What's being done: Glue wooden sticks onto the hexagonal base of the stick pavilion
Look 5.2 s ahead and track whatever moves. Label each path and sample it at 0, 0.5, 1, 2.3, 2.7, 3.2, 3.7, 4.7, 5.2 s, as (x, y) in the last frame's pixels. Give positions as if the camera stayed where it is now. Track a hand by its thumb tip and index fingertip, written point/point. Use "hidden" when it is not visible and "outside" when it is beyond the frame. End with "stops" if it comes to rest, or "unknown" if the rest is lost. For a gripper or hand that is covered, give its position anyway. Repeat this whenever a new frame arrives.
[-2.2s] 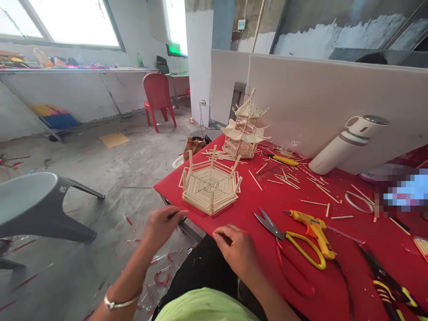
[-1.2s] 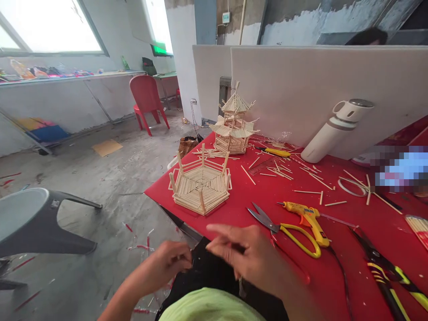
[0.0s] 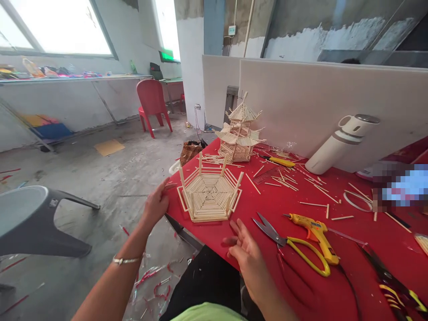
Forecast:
short wooden stick: hidden hidden hidden hidden hidden hidden (167, 170) (247, 214) (242, 205)
left hand: (166, 198)/(171, 179) (168, 216)/(177, 197) unknown
right hand: (230, 247)/(236, 218) (238, 222)/(245, 199) (235, 243)/(239, 211) (248, 193)/(245, 182) (249, 189)/(243, 178) (267, 189)/(261, 177) (235, 237)/(228, 230) (247, 207)/(243, 212) (244, 198)/(242, 206)

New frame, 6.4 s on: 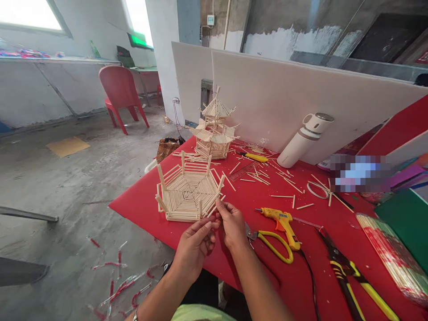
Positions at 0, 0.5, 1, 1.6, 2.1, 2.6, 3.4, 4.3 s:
short wooden stick: (215, 208) (229, 221) (236, 230) (240, 229) (229, 224) (232, 225) (236, 224) (237, 214)
yellow hot glue gun: (282, 219) (282, 219) (282, 219) (280, 216) (292, 216) (265, 228) (272, 229) (262, 212)
left hand: (214, 224)/(213, 219) (229, 232)/(224, 239) (239, 241)/(232, 242) (246, 231)/(241, 240) (234, 226)/(227, 234) (235, 235)/(228, 239) (242, 234)/(231, 235) (244, 227)/(235, 224)
right hand: (218, 200)/(217, 208) (232, 221)/(225, 216) (243, 229)/(233, 238) (287, 226)/(293, 221) (292, 227)/(296, 229) (267, 242)/(269, 238) (271, 242)/(269, 234) (257, 220)/(262, 220)

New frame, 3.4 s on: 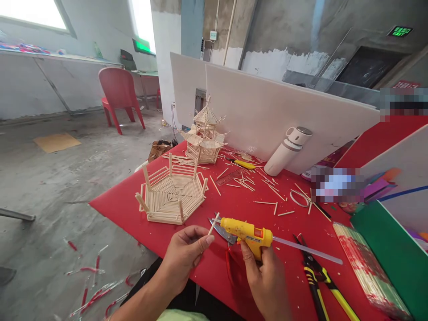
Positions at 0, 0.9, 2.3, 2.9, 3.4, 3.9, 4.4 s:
short wooden stick: (213, 226) (214, 217) (203, 211) stops
yellow hot glue gun: (250, 235) (245, 217) (234, 200) stops
left hand: (216, 235)/(208, 238) (217, 229)/(212, 227) (205, 212)/(202, 220) (204, 212)/(203, 222) (203, 211)/(203, 220) (204, 212)/(204, 220) (205, 214)/(205, 221)
right hand: (244, 245)/(246, 239) (234, 223)/(240, 225) (232, 206)/(240, 203) stops

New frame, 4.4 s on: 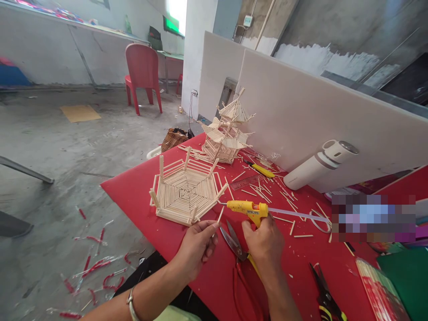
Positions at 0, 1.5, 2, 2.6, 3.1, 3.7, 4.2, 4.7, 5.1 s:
short wooden stick: (219, 218) (216, 240) (215, 239) (216, 240) (218, 230) (221, 228) (219, 220) (215, 213) (213, 214)
yellow hot glue gun: (251, 210) (236, 228) (237, 228) (237, 227) (253, 218) (283, 236) stops
left hand: (220, 223)/(217, 228) (218, 243)/(216, 247) (218, 242)/(216, 246) (217, 242)/(217, 246) (218, 239)/(215, 242) (221, 239)/(216, 243) (215, 234)/(212, 240) (217, 237)/(214, 235) (216, 235)/(214, 234)
right hand: (250, 220)/(258, 215) (234, 236)/(241, 234) (235, 236)/(242, 236) (236, 236)/(243, 234) (245, 229)/(250, 233) (269, 239)/(265, 242) (219, 218)/(217, 229) (217, 210)/(217, 220) (215, 210)/(215, 221)

